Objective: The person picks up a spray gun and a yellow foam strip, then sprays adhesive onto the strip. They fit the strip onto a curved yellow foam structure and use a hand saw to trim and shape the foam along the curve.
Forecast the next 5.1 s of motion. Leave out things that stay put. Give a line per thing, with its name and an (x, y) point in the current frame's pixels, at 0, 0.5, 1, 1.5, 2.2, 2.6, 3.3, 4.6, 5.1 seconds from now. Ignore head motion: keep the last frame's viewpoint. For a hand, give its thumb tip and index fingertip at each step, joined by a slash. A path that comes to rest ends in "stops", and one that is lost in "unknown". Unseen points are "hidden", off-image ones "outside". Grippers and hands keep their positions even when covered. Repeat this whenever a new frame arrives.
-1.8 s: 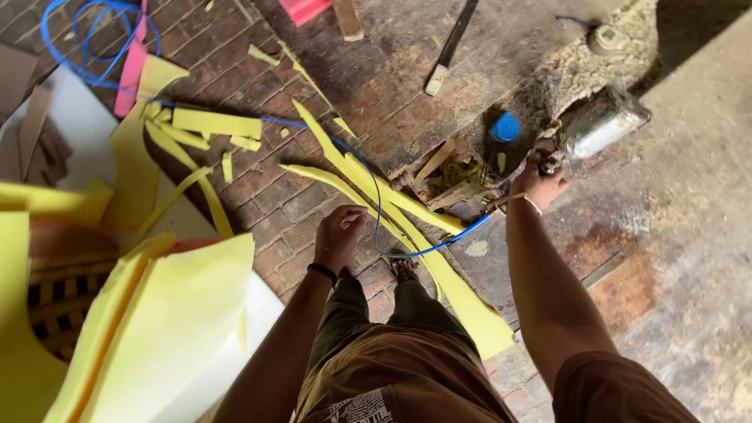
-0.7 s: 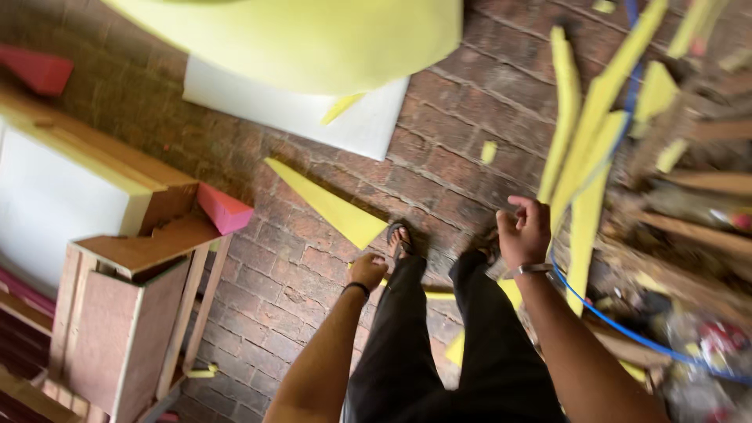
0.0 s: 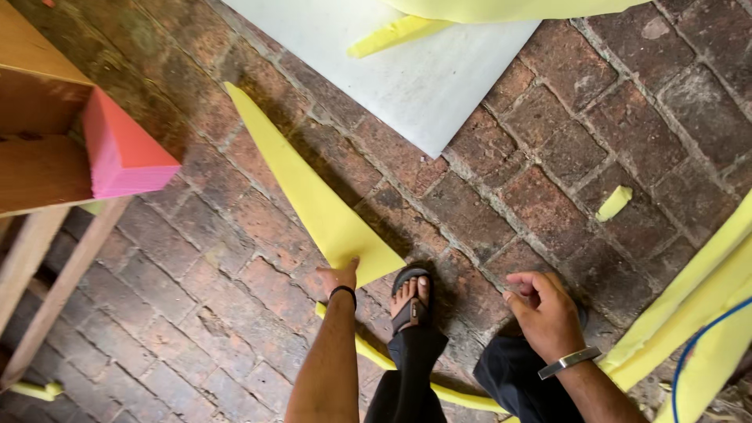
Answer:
yellow triangular foam strip: (315, 202) (381, 197) (394, 220) outside hidden hidden hidden hidden hidden
left hand: (361, 249)/(312, 263) (417, 287)/(407, 263) (416, 230)/(404, 194) outside unknown
right hand: (508, 295)/(512, 279) (599, 334)/(602, 316) (601, 310)/(603, 292) outside unknown

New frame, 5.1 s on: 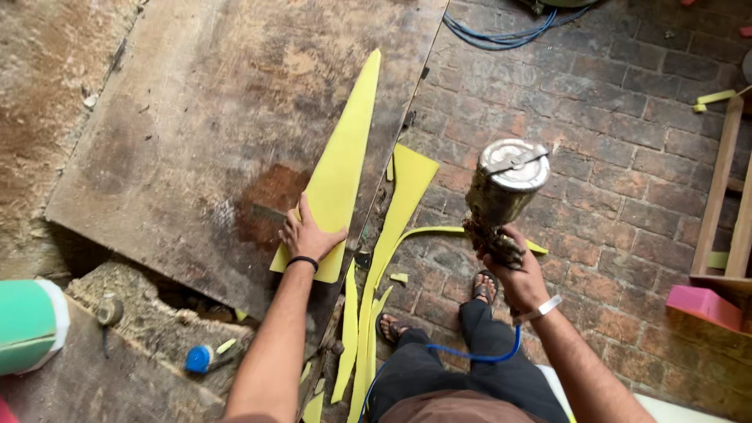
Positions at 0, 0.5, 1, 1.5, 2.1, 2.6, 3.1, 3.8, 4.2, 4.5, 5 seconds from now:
metal spray gun: (505, 190) (484, 121) (492, 81) (509, 63) (457, 149) (444, 174) (470, 140) (519, 68) (498, 115) (371, 164) (164, 296)
yellow triangular foam strip: (336, 176) (383, 115) (378, 121) (375, 115) (371, 128) (370, 140) (371, 137) (374, 120) (377, 122) (391, 106) (391, 106)
left hand: (347, 233)/(302, 189) (379, 161)/(358, 134) (373, 168)/(356, 143) (370, 172)/(353, 146) (365, 168)/(355, 141) (366, 170)/(357, 141) (361, 178)/(355, 142) (362, 180)/(355, 143) (363, 163)/(347, 132) (350, 216)/(350, 197) (251, 317)/(228, 317)
right hand: (486, 258)/(494, 229) (472, 187)/(477, 164) (472, 148)/(477, 130) (480, 130)/(488, 111) (458, 205)/(459, 190) (452, 227)/(450, 211) (458, 199)/(461, 185) (485, 132)/(495, 115) (477, 177)/(486, 149) (388, 230)/(396, 192) (262, 322)/(254, 281)

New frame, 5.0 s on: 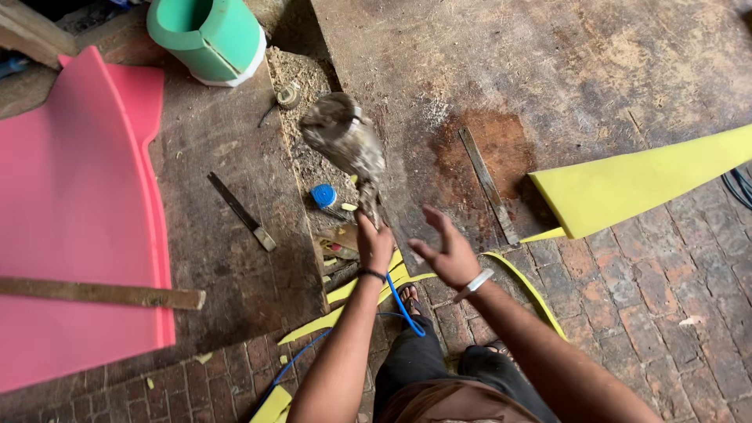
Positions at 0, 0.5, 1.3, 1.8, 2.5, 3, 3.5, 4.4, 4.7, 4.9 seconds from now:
yellow triangular foam strip: (635, 182) (635, 182) (417, 190) outside outside outside outside outside outside outside
left hand: (383, 221)/(366, 202) (373, 199)/(362, 185) (377, 319)/(368, 310) outside outside outside outside outside outside outside
right hand: (411, 244)/(427, 206) (552, 184)/(554, 165) (420, 201)/(391, 176) outside outside outside outside outside outside outside

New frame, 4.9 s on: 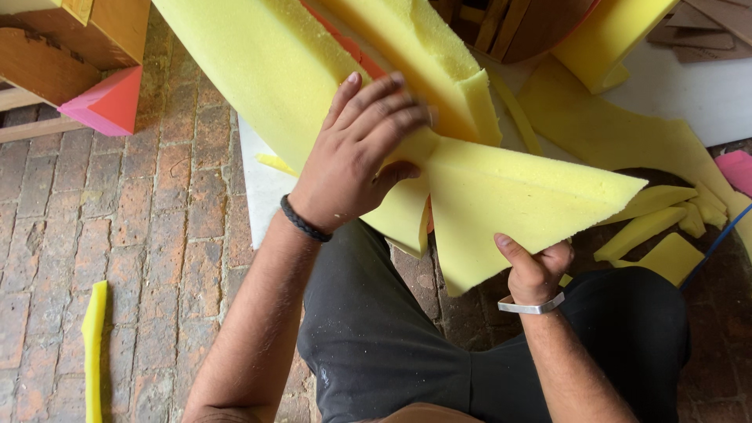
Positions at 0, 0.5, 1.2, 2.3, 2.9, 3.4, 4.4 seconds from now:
left hand: (414, 172)/(417, 120) (404, 225)/(353, 182) (410, 220)/(354, 181) (406, 235)/(350, 191) (406, 234)/(351, 191) (409, 236)/(348, 191) (459, 174)/(390, 148)
right hand: (504, 237)/(511, 229) (490, 238)/(500, 229) (485, 237)/(495, 230) (447, 252)/(456, 237) (445, 249)/(453, 233) (437, 249)/(443, 234) (454, 128)/(420, 135)

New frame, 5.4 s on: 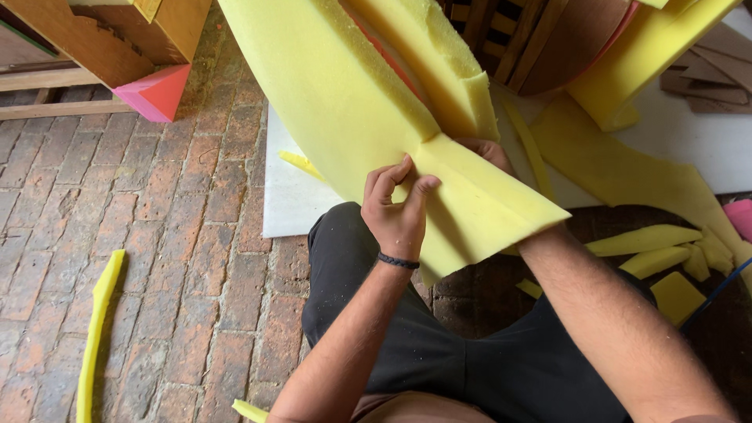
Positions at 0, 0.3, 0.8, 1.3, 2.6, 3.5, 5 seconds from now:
yellow triangular foam strip: (479, 206) (480, 209) (477, 203) (456, 218) (465, 206) (467, 200) (398, 221)
left hand: (426, 176)/(407, 162) (438, 209)/(406, 189) (391, 204)/(369, 185) (413, 136)/(423, 116) (427, 208)/(368, 168) (410, 153)/(421, 109) outside
right hand: (456, 144)/(435, 153) (480, 168)/(454, 172) (558, 160)/(524, 151) (446, 160)/(441, 146) (449, 180)/(468, 134) (475, 185)/(492, 155) unknown

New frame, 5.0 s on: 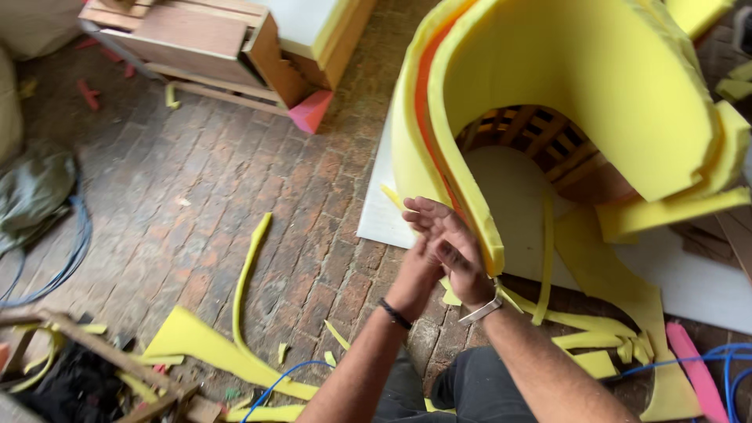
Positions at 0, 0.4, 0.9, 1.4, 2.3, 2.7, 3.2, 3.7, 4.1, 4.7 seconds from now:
yellow triangular foam strip: (451, 291) (451, 291) (451, 291) (451, 291) (451, 291) (455, 278) (446, 266) (437, 269) stops
long metal saw blade: hidden outside outside outside (365, 241) (477, 194) (452, 243) (455, 250) (443, 260) (484, 250)
left hand: (437, 242)/(439, 226) (404, 238)/(402, 220) outside outside/(185, 422) (376, 307)/(370, 305) (486, 269)/(463, 276) (468, 268)/(446, 270) (458, 271)/(444, 275) stops
right hand: (436, 243)/(418, 199) (423, 212)/(369, 172) (218, 376)/(207, 375) outside (422, 224)/(426, 231) (537, 204)/(535, 207) (495, 227)/(494, 226) (484, 228)/(481, 224) (481, 235)/(479, 231) (496, 240)/(494, 235)

